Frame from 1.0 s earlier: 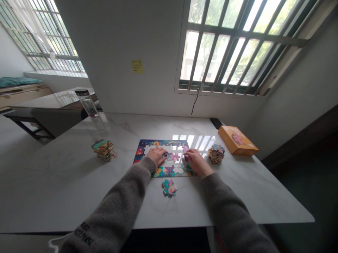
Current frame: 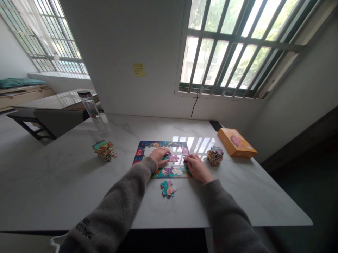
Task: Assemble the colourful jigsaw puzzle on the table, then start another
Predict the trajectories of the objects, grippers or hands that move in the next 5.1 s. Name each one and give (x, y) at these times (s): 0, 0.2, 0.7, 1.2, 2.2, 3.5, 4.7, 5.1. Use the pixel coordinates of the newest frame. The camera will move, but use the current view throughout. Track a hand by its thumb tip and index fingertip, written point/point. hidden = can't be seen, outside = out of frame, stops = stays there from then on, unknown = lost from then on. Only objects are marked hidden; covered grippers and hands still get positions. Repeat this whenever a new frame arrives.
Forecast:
pink flower jigsaw piece: (174, 159) (175, 158) (175, 152) (180, 150) (179, 149) (175, 149) (177, 149) (178, 149)
left hand: (169, 160)/(170, 155) (170, 160)/(172, 156) (174, 155)/(173, 151) (177, 151)/(178, 149) (164, 152)/(167, 149) (170, 156)/(173, 150) (177, 155)/(179, 149) (177, 154)/(180, 149)
right hand: (188, 162)/(183, 161) (188, 162)/(183, 162) (187, 162)/(183, 161) (187, 162)/(183, 160) (187, 162)/(183, 160) (180, 156)/(177, 151) (179, 154)/(177, 150) (182, 153)/(178, 148)

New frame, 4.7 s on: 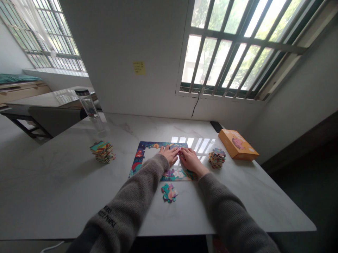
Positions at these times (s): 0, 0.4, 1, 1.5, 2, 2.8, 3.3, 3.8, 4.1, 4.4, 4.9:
teal, pink and orange jigsaw piece: (169, 193) (169, 193) (169, 193) (169, 193) (169, 193) (171, 193) (170, 188) (166, 165) (166, 168) (170, 165) (169, 161)
left hand: (178, 157)/(180, 151) (178, 155)/(181, 151) (179, 153)/(180, 153) (177, 153)/(178, 153) (176, 152)/(177, 151) (169, 200)/(178, 191) (170, 192)/(177, 184) (162, 167)/(165, 164) (162, 163)/(165, 160) (169, 172)/(167, 164) (169, 161)/(169, 154)
right hand: (181, 156)/(178, 151) (184, 155)/(180, 150) (187, 156)/(181, 154) (185, 156)/(180, 154) (184, 156)/(180, 155) (184, 157)/(180, 155) (183, 156)/(177, 152) (169, 165)/(166, 155) (171, 168)/(165, 162) (175, 163)/(171, 158) (172, 160)/(174, 165)

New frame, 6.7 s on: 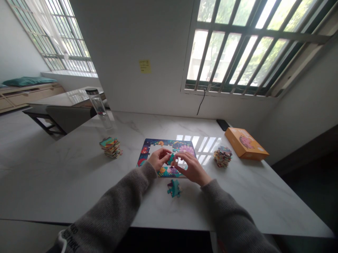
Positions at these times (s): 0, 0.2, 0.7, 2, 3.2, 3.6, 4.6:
teal, pink and orange jigsaw piece: (172, 160) (174, 157) (174, 156) (182, 153) (186, 155) stops
left hand: (173, 156)/(171, 154) (174, 157)/(169, 155) (175, 159)/(171, 151) (172, 163)/(173, 151) (182, 163)/(185, 158) stops
right hand: (176, 165)/(174, 157) (179, 162)/(176, 153) (179, 163)/(176, 156) (187, 159)/(184, 154) (189, 158)/(185, 156) stops

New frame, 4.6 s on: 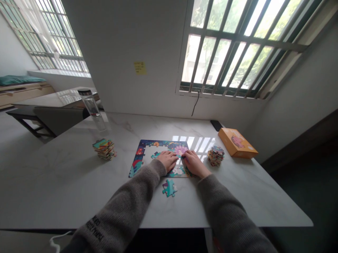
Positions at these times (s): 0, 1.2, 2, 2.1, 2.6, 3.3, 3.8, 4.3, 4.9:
teal and purple jigsaw piece: (170, 188) (170, 189) (176, 157) (176, 154) (174, 156) (173, 158) (187, 163) (184, 165) (182, 165)
left hand: (176, 163)/(179, 159) (167, 161)/(171, 156) (166, 160)/(172, 151) (170, 163)/(172, 149) (174, 163)/(171, 153) (173, 164)/(171, 155) (169, 160)/(170, 159) (175, 170)/(178, 167) (177, 174)/(181, 168)
right hand: (185, 158)/(181, 158) (173, 199)/(171, 186) (178, 154)/(182, 156) (178, 150)/(181, 153) (186, 151)/(184, 150) (177, 166)/(175, 160) (187, 165)/(184, 161) (185, 167)/(181, 164) (187, 164)/(182, 162)

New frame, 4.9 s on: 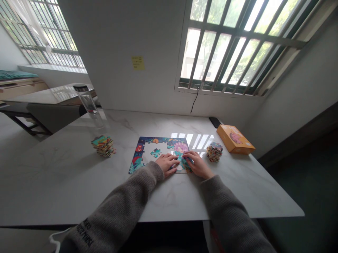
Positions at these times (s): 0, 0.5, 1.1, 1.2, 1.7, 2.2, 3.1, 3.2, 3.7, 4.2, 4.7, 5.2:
dark teal jigsaw piece: (156, 153) (156, 153) (157, 152) (157, 152) (165, 152) (169, 148) (169, 153) (169, 154) (171, 157) (169, 154) stops
left hand: (177, 170)/(180, 164) (175, 165)/(178, 159) (156, 157)/(157, 149) (155, 158)/(157, 149) (158, 157)/(162, 150) (160, 154)/(164, 146) (164, 161)/(169, 146) (165, 161)/(170, 146) (169, 164)/(171, 152) (167, 162)/(165, 151) (165, 154)/(168, 149) (166, 158)/(167, 148)
right hand: (187, 159)/(182, 158) (188, 161)/(183, 160) (187, 161)/(183, 159) (187, 162)/(183, 159) (176, 158)/(172, 149) (173, 153)/(171, 144) (171, 158)/(170, 146) (171, 158)/(169, 146) (171, 155)/(174, 143) (180, 149)/(177, 145) (173, 155)/(172, 150) (175, 152)/(173, 149)

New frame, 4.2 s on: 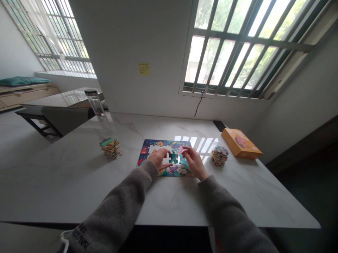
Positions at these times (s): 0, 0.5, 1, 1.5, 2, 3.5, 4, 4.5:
left hand: (171, 165)/(170, 154) (170, 157)/(172, 152) (171, 161)/(172, 151) (171, 160)/(172, 151) (175, 163)/(171, 160) (174, 154)/(168, 157) (172, 164)/(174, 152) (173, 166)/(176, 156)
right hand: (184, 152)/(182, 148) (178, 158)/(177, 153) (180, 155)/(177, 152) (181, 156)/(179, 151) (178, 157)/(178, 154) (180, 158)/(178, 151) (178, 162)/(176, 156) (188, 162)/(183, 161)

